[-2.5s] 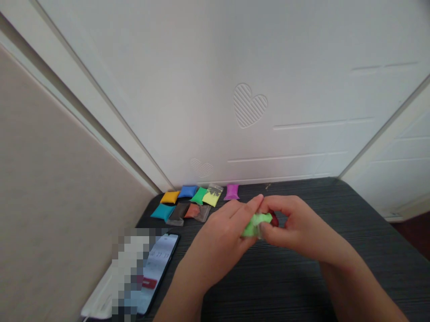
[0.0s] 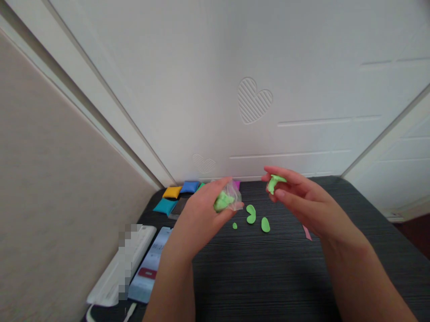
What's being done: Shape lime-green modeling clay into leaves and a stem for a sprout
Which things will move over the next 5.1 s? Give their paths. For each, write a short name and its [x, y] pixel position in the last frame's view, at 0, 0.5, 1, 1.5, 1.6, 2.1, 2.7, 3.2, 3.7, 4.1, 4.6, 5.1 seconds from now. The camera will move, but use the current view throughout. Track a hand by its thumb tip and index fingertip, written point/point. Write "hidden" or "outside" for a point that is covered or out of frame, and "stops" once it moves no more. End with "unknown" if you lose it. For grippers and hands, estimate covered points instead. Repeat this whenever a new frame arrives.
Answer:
clear bag of lime-green clay: [226, 199] [230, 202] [220, 196] [218, 199] [219, 200] [222, 195] [227, 193] [226, 192] [221, 191] [200, 185] [200, 185] [240, 199]
lump of lime-green clay: [274, 183] [268, 209] [259, 202] [251, 196] [252, 192] [252, 193] [251, 193] [258, 206] [265, 196] [237, 202] [231, 226] hidden
left hand: [240, 203]/[232, 179] [241, 207]/[238, 182] [232, 201]/[229, 185] [235, 204]/[230, 194] [239, 207]/[234, 196] [244, 196]/[237, 194] [246, 193]/[241, 190] [242, 191]/[237, 189] [242, 192]/[234, 186] [219, 184]/[214, 179] [217, 184]/[212, 179] [250, 201]/[247, 189]
right hand: [276, 191]/[266, 172] [247, 216]/[241, 201] [250, 207]/[237, 206] [252, 204]/[238, 189] [252, 201]/[245, 182] [254, 198]/[247, 189] [254, 199]/[252, 189] [265, 212]/[270, 207] [256, 199]/[248, 196] [244, 204]/[241, 206] [244, 212]/[237, 207] [267, 196]/[269, 186]

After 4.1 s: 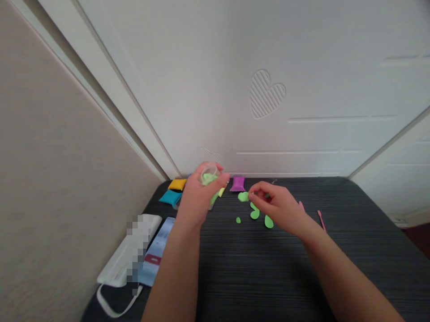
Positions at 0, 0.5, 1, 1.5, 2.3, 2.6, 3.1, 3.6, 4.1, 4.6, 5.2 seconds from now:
clear bag of lime-green clay: [209, 177] [209, 177] [248, 193] [256, 199] [256, 205] [255, 204] [257, 199] [257, 199] [254, 187] stops
lump of lime-green clay: [245, 196] [235, 220] stops
left hand: [228, 176]/[223, 171] [225, 177]/[220, 171] [258, 195]/[255, 183] [271, 205]/[267, 191] [277, 216]/[271, 205] [272, 213]/[266, 204] [269, 210]/[267, 184] [276, 211]/[266, 185] [262, 194]/[257, 173] [256, 188]/[251, 172] [250, 190]/[253, 172]
right hand: [251, 198]/[248, 200] [248, 207]/[242, 202] [276, 191]/[279, 181] [275, 201]/[275, 194] [275, 209]/[268, 206] [273, 209]/[267, 206] [277, 200]/[269, 196] [273, 199]/[269, 195] [267, 209]/[255, 184] [265, 205]/[253, 185] [255, 209]/[241, 195]

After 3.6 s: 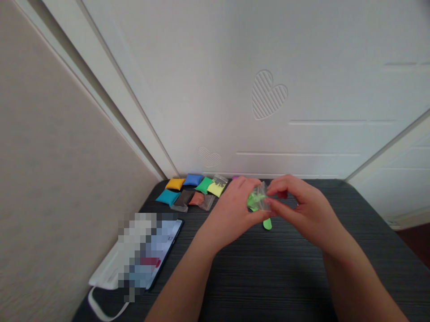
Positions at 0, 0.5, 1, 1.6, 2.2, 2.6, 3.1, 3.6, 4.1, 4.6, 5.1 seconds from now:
clear bag of lime-green clay: [257, 199] [253, 188] [251, 187] [252, 187] [251, 192] [247, 191] [258, 197] [250, 186] [258, 197] [260, 202] [260, 202]
left hand: [275, 212]/[266, 186] [261, 195]/[256, 173] [256, 189]/[251, 172] [250, 191]/[253, 173] [265, 202]/[262, 185] [264, 205]/[256, 188] [273, 208]/[272, 193] [266, 195]/[261, 183] [254, 191]/[256, 185] [257, 196]/[260, 194] [258, 196]/[261, 196]
right hand: [272, 200]/[268, 196] [267, 210]/[255, 184] [265, 206]/[253, 186] [255, 210]/[241, 195] [274, 197]/[268, 198] [281, 199]/[273, 193] [275, 190]/[273, 190] [280, 189]/[277, 176] [276, 193]/[272, 193] [273, 199]/[267, 197] [268, 196]/[263, 192]

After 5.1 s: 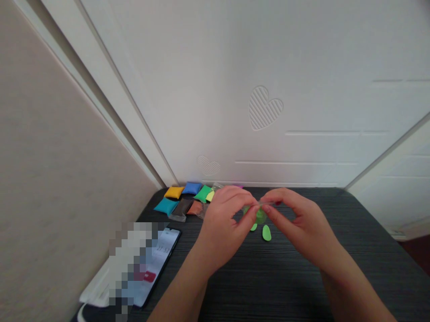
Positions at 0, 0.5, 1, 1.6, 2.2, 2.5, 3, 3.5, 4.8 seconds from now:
clear bag of lime-green clay: [259, 214] [259, 210] [257, 204] [218, 200] [217, 210] stops
lump of lime-green clay: [233, 233] [233, 233] [233, 233] [233, 233] [225, 229] [246, 210] [276, 224] [273, 232] [250, 248]
tiny lime-green clay bit: [238, 236] [238, 236] [238, 236] [238, 236] [238, 236] [238, 236] [238, 236] [260, 238] hidden
left hand: [256, 208]/[259, 208] [254, 205]/[257, 205] [217, 188]/[212, 192] [217, 192]/[217, 194] [208, 185]/[207, 184] [245, 212]/[249, 193] [232, 207]/[235, 202] [247, 226]/[247, 219] [249, 249]/[252, 247]
right hand: [266, 208]/[261, 203] [269, 206]/[265, 206] [273, 197]/[268, 196] [236, 221]/[232, 211] [230, 226]/[219, 222] [249, 211]/[250, 204] [279, 221]/[279, 219] [275, 227]/[271, 227] [254, 257]/[250, 246]

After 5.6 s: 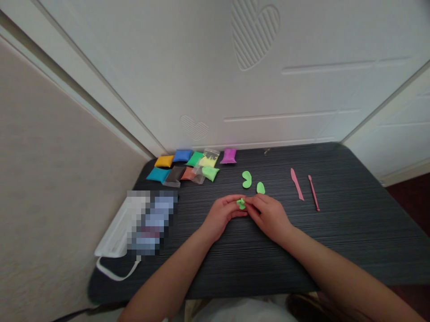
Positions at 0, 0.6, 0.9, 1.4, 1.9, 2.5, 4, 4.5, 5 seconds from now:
lump of lime-green clay: [241, 204] [238, 200] [241, 203] [245, 202] [245, 201] [247, 203] [250, 195] [251, 194] [246, 200]
left hand: [244, 203]/[247, 198] [242, 199]/[245, 192] [245, 205]/[247, 189] [242, 199]/[251, 200] [245, 203]/[241, 206] [248, 206]/[251, 207] [244, 201]/[243, 199] [247, 204]/[247, 202] [247, 204]/[251, 195]
right hand: [248, 207]/[243, 203] [253, 202]/[247, 198] [248, 207]/[242, 200] [250, 203]/[247, 202] [248, 209]/[244, 199] [251, 204]/[250, 201] [260, 194]/[259, 190] [260, 191]/[263, 187] [250, 204]/[249, 199]

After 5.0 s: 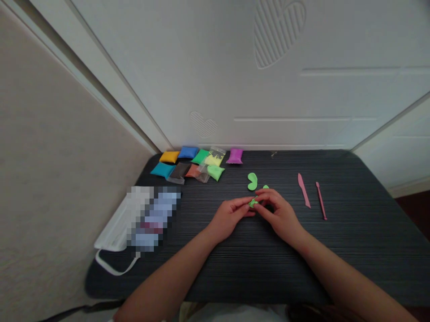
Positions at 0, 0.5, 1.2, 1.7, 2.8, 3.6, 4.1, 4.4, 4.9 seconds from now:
left hand: [253, 207]/[257, 198] [253, 208]/[250, 203] [245, 199]/[248, 192] [254, 209]/[253, 206] [254, 208]/[251, 204] [253, 209]/[253, 199] [256, 217]/[258, 203] [255, 210]/[258, 201] [251, 206]/[250, 195]
right hand: [256, 207]/[254, 202] [258, 204]/[262, 199] [264, 199]/[266, 193] [259, 205]/[262, 200] [263, 199]/[261, 197] [252, 208]/[250, 198] [251, 208]/[251, 200] [253, 208]/[252, 199] [254, 205]/[248, 203]

